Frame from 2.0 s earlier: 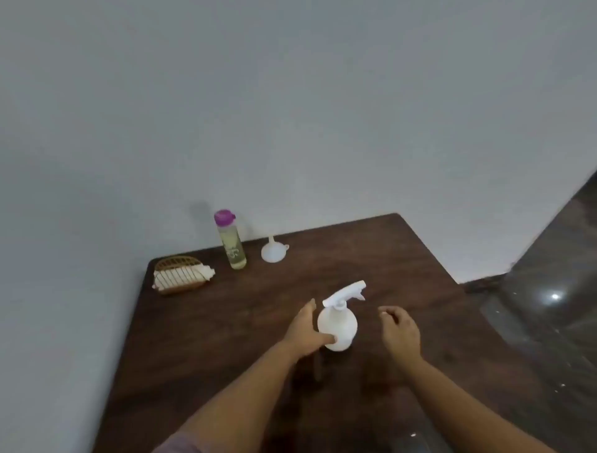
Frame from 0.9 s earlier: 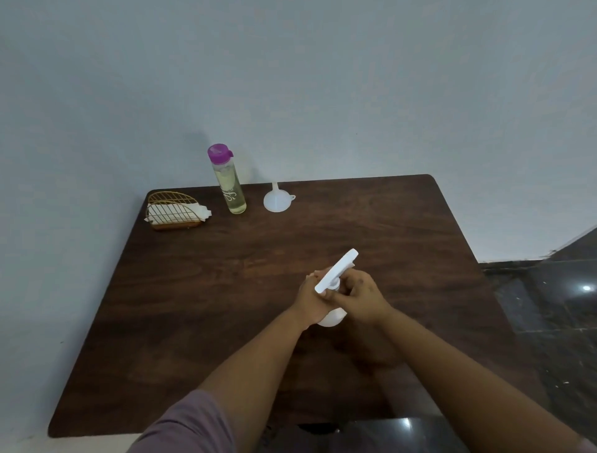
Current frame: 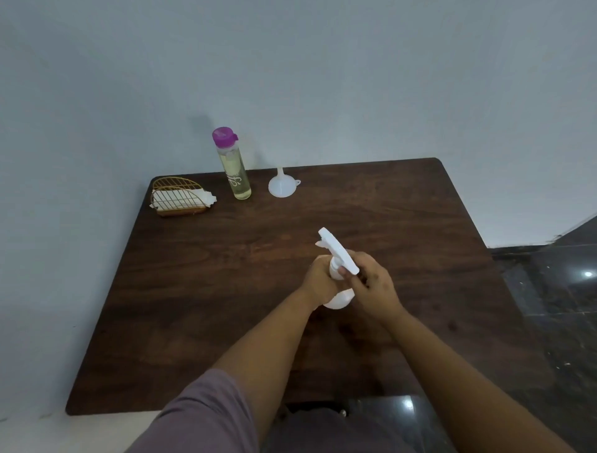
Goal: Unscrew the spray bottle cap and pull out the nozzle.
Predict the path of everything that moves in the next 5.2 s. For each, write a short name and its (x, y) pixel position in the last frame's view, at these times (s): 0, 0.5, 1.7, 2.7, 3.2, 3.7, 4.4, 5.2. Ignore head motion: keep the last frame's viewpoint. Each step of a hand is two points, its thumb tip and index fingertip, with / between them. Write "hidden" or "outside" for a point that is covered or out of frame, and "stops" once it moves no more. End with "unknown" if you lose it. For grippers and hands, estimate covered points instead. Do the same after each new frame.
white trigger spray nozzle with tube: (338, 255) (338, 255) (335, 251) (332, 249) (335, 249) (335, 244) (330, 198) (300, 234)
left hand: (352, 282)/(346, 265) (350, 284)/(348, 276) (345, 280)/(336, 260) (350, 276)/(345, 271) (352, 280)/(347, 271) (354, 279)/(339, 259) (359, 277)/(346, 265) (337, 275)/(323, 253)
right hand: (341, 268)/(338, 256) (339, 271)/(337, 257) (324, 268)/(343, 253) (334, 267)/(333, 254) (337, 265)/(332, 252) (333, 265)/(335, 247) (338, 222)/(327, 205) (335, 249)/(305, 231)

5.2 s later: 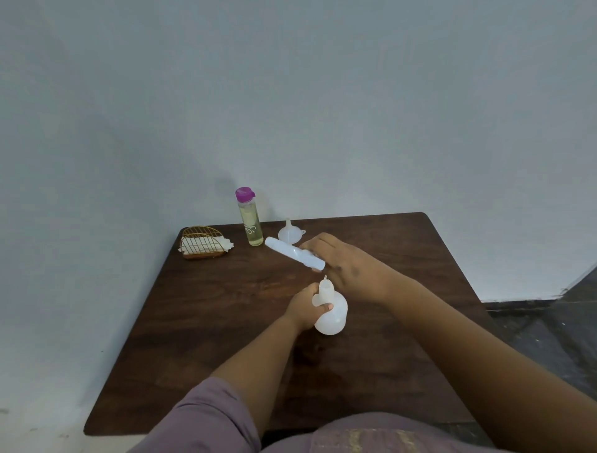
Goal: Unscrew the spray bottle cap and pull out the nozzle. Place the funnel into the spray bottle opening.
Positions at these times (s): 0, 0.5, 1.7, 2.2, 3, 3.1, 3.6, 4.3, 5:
white trigger spray nozzle with tube: (298, 255) (310, 234) (412, 206) (433, 287) (414, 322) (413, 322) (400, 325) stops
left hand: (333, 304)/(322, 287) (334, 306)/(325, 288) (336, 302)/(324, 285) (334, 301)/(323, 288) (330, 315)/(315, 282) (330, 315)/(317, 281) (322, 311)/(307, 269) (293, 255)/(275, 234) (283, 236)/(269, 222)
right hand: (324, 266)/(301, 252) (337, 243)/(319, 240) (397, 219)/(407, 213) (410, 284)/(414, 282) (390, 315)/(387, 318) (392, 312)/(386, 320) (384, 314)/(387, 324) (340, 236)/(339, 235) (311, 230)/(311, 227)

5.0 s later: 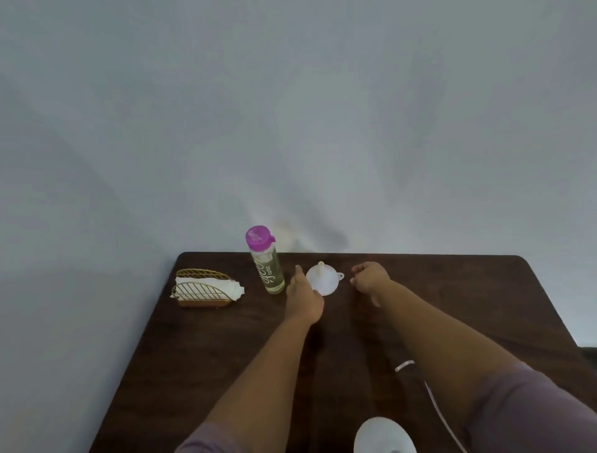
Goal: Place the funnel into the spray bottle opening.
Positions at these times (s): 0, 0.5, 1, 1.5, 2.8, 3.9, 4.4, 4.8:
white plastic funnel: (323, 278) (322, 278) (323, 273) (338, 307) outside outside stops
left hand: (314, 293)/(294, 266) (310, 287)/(295, 268) (312, 270)/(300, 259) (323, 296)/(325, 301) outside/(384, 440) outside/(376, 449) (341, 448)/(336, 425) (273, 379)/(256, 351)
right hand: (354, 281)/(353, 272) (346, 275)/(344, 270) (344, 271)/(340, 270) (366, 294)/(361, 302) (457, 444)/(450, 440) outside (495, 441)/(454, 434) (425, 373)/(457, 335)

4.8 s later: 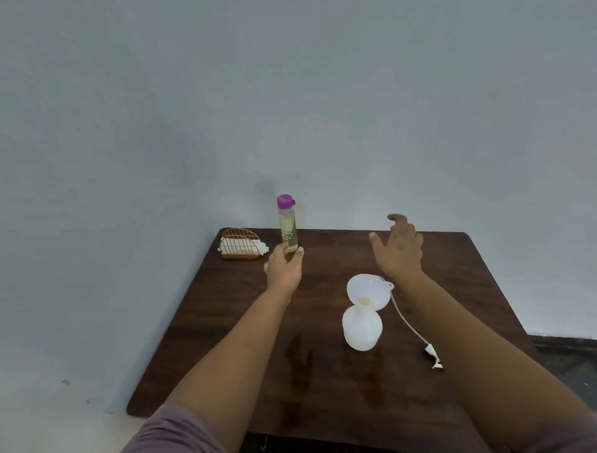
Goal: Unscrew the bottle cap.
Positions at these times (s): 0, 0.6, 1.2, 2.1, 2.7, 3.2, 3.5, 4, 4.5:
clear bottle of yellowish liquid: (288, 228) (288, 228) (289, 236) (285, 320) (293, 323) stops
purple bottle cap: (285, 202) (285, 202) (284, 209) (276, 289) (276, 288) (280, 301) (277, 290) (279, 297) (277, 298)
left hand: (298, 247)/(288, 241) (286, 217)/(273, 199) (290, 222)/(287, 214) (286, 318)/(283, 294) (294, 318)/(289, 287) (298, 316)/(300, 294) (296, 321)/(300, 302) (296, 320)/(301, 302) (296, 316)/(296, 291)
right hand: (374, 232)/(390, 219) (288, 211)/(290, 188) (279, 212)/(278, 201) (264, 299)/(275, 282) (268, 278)/(285, 287) (286, 312)/(269, 295) (261, 276)/(287, 269) (264, 282)/(285, 284) (278, 302)/(272, 291)

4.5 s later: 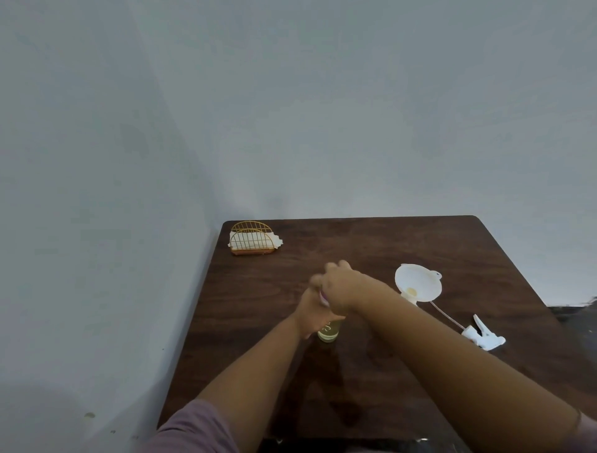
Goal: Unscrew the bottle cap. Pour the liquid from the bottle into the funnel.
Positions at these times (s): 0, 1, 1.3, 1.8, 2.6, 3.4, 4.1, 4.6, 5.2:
clear bottle of yellowish liquid: (328, 320) (328, 321) (327, 320) (328, 316) (329, 310) (329, 310) (329, 310) (330, 309) (351, 330)
purple bottle cap: (326, 297) (323, 290) (326, 299) (338, 285) (436, 327) (469, 362) (468, 367) stops
left hand: (341, 314)/(336, 286) (337, 313)/(334, 293) (340, 313)/(338, 293) (348, 315)/(339, 288) (353, 314)/(305, 287) (353, 335)/(304, 308) (343, 330)/(299, 300) (333, 318)/(319, 291) (324, 299)/(332, 287)
right hand: (331, 301)/(319, 289) (313, 304)/(313, 274) (339, 302)/(318, 287) (338, 304)/(323, 266) (421, 337)/(436, 306) (464, 374)/(470, 346) (373, 367)/(373, 337) (322, 315)/(337, 282) (341, 338)/(342, 315)

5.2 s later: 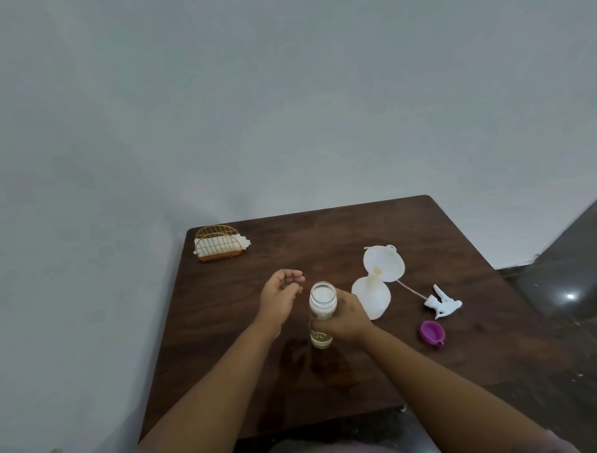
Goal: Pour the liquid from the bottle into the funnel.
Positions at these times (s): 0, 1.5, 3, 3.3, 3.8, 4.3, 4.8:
clear bottle of yellowish liquid: (323, 316) (436, 253) (429, 245) stops
left hand: (294, 291)/(301, 278) (371, 260)/(354, 245) (370, 263)/(367, 249) stops
right hand: (313, 325)/(312, 303) (423, 262)/(421, 240) (401, 260)/(397, 237) stops

